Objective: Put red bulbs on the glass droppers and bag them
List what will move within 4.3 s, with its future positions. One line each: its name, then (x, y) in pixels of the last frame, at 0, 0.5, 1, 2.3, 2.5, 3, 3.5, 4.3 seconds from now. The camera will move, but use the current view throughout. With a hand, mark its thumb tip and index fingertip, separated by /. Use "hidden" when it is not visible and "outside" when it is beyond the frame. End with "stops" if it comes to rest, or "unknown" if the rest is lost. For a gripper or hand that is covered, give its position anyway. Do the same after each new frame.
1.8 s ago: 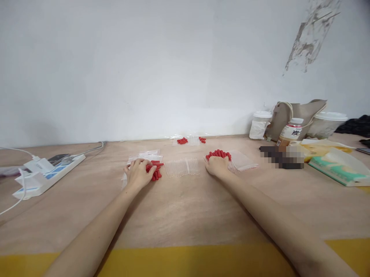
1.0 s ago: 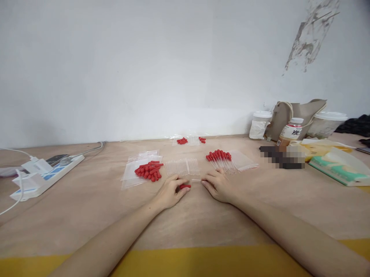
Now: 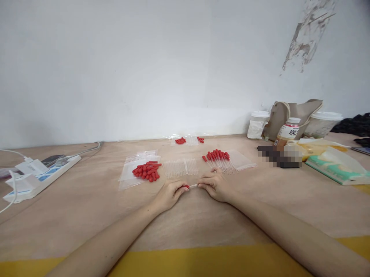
red rubber bulb: hidden hidden hidden hidden hidden hidden (159, 167) (182, 180)
glass dropper tube: hidden hidden hidden hidden hidden (196, 161) (203, 167) (195, 180)
left hand: (188, 187)/(190, 190) (189, 191)/(188, 192) (187, 187)/(190, 182) (185, 187)/(186, 184) (182, 184)/(182, 181) (156, 170)/(153, 173) (164, 169)/(162, 172) (183, 182)/(184, 181)
right hand: (200, 183)/(197, 186) (199, 186)/(197, 190) (199, 184)/(201, 188) (199, 163)/(205, 166) (197, 165)/(201, 166) (200, 164)/(202, 170) (208, 173)/(209, 175) (202, 182)/(198, 182)

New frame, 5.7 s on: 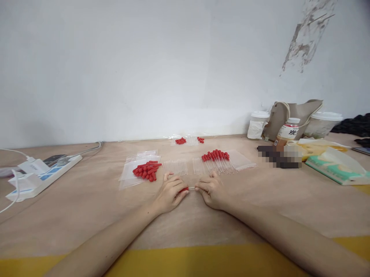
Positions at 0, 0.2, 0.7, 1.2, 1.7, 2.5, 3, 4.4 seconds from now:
red rubber bulb: (185, 189) (184, 186) (207, 154) hidden hidden hidden hidden hidden
glass dropper tube: (194, 188) (193, 186) (212, 161) hidden hidden hidden hidden hidden
glass dropper tube: hidden hidden hidden hidden hidden (203, 173) (203, 176) (195, 187)
left hand: (188, 190)/(189, 192) (186, 187)/(188, 187) (184, 190)/(190, 190) (187, 195)/(195, 189) (188, 196)/(195, 189) (150, 164)/(149, 167) (182, 182)/(182, 184) (190, 189)/(189, 191)
right hand: (198, 187)/(196, 191) (197, 186)/(194, 188) (214, 160)/(216, 167) (208, 159)/(212, 164) (205, 164)/(205, 165) (213, 175)/(206, 172) (209, 176)/(205, 176) (203, 186)/(199, 189)

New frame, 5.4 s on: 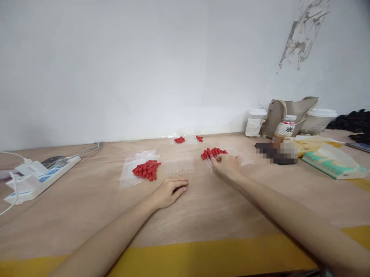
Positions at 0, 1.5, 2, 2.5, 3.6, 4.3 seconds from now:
red rubber bulb: hidden hidden hidden (175, 184) (185, 186) (185, 189)
glass dropper tube: hidden hidden (205, 170) (199, 174) (195, 184) (194, 186)
left hand: (186, 188)/(191, 184) (158, 175)/(154, 175) (168, 172)/(168, 177) (179, 186)/(181, 187) (189, 187)/(189, 192) (190, 190)/(190, 193)
right hand: (214, 158)/(215, 165) (198, 163)/(198, 160) (210, 171)/(204, 169) (206, 176)/(201, 176) (199, 182)/(197, 185) (201, 183)/(199, 187)

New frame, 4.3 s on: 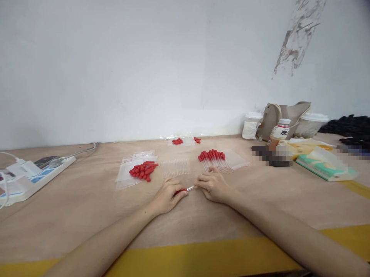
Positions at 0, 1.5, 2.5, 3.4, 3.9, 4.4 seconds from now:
red rubber bulb: (183, 190) (187, 168) (197, 158) (196, 157) (196, 157) hidden
glass dropper tube: (192, 188) (198, 175) hidden hidden hidden hidden
pile of red rubber bulbs: (143, 171) (143, 171) (143, 171) (158, 167) (158, 167) (155, 169)
left hand: (188, 191)/(187, 195) (179, 186)/(180, 174) (172, 179)/(173, 176) (169, 169)/(167, 163) (169, 168)/(165, 162) (164, 165)/(162, 167)
right hand: (199, 185)/(197, 188) (202, 176)/(203, 180) (196, 162)/(199, 165) (194, 162)/(197, 163) (196, 161)/(198, 163) (196, 157)/(199, 162)

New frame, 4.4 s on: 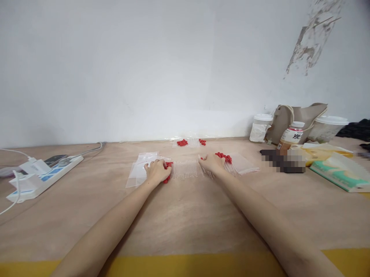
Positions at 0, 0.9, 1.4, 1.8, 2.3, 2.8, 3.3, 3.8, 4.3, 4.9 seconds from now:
red rubber bulb: hidden hidden (170, 164) (183, 182) (184, 183) (183, 187) (182, 194) (181, 191) (206, 156) hidden
glass dropper tube: (201, 158) (207, 169) (206, 170) (201, 175) (196, 182) (192, 187) (193, 192) (191, 190) (210, 163) hidden
left hand: (169, 167)/(166, 169) (174, 173)/(166, 173) (172, 166)/(170, 169) (179, 183)/(183, 177) (180, 184)/(185, 182) (185, 187)/(188, 188) (188, 195)/(187, 195) (187, 196)/(186, 192) (181, 191)/(182, 190) (170, 182)/(168, 180)
right hand: (201, 160)/(205, 165) (212, 174)/(213, 177) (212, 174)/(213, 177) (207, 180)/(201, 178) (203, 183)/(196, 183) (197, 188)/(190, 188) (198, 191)/(194, 196) (200, 191)/(195, 192) (212, 163)/(214, 169) (204, 165)/(207, 170)

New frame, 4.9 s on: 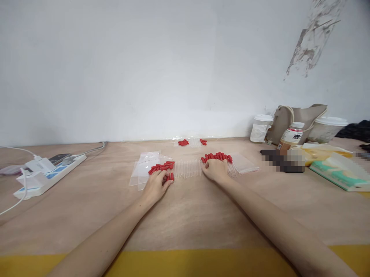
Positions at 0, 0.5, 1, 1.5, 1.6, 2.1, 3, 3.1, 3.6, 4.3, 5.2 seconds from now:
red rubber bulb: hidden hidden (181, 182) (184, 188) (186, 191) (185, 193) (215, 153) (214, 155) hidden hidden hidden
glass dropper tube: hidden hidden (194, 179) (194, 187) (196, 189) (195, 191) (220, 161) (219, 163) hidden hidden hidden
glass dropper tube: hidden hidden hidden hidden hidden hidden hidden hidden hidden (200, 163) (201, 179)
left hand: (172, 180)/(170, 178) (168, 175)/(171, 169) (184, 184)/(183, 184) (186, 189)/(188, 191) (187, 191)/(190, 193) (190, 194)/(189, 196) (179, 187)/(176, 189) (179, 186)/(174, 189) (172, 181)/(172, 178) (177, 179)/(173, 175) (185, 186)/(187, 184)
right hand: (205, 165)/(208, 169) (206, 166)/(207, 168) (205, 181)/(197, 180) (201, 186)/(197, 189) (201, 187)/(197, 190) (202, 189)/(199, 192) (221, 161)/(222, 168) (220, 161)/(222, 167) (204, 162)/(209, 167) (201, 165)/(203, 167) (208, 180)/(202, 179)

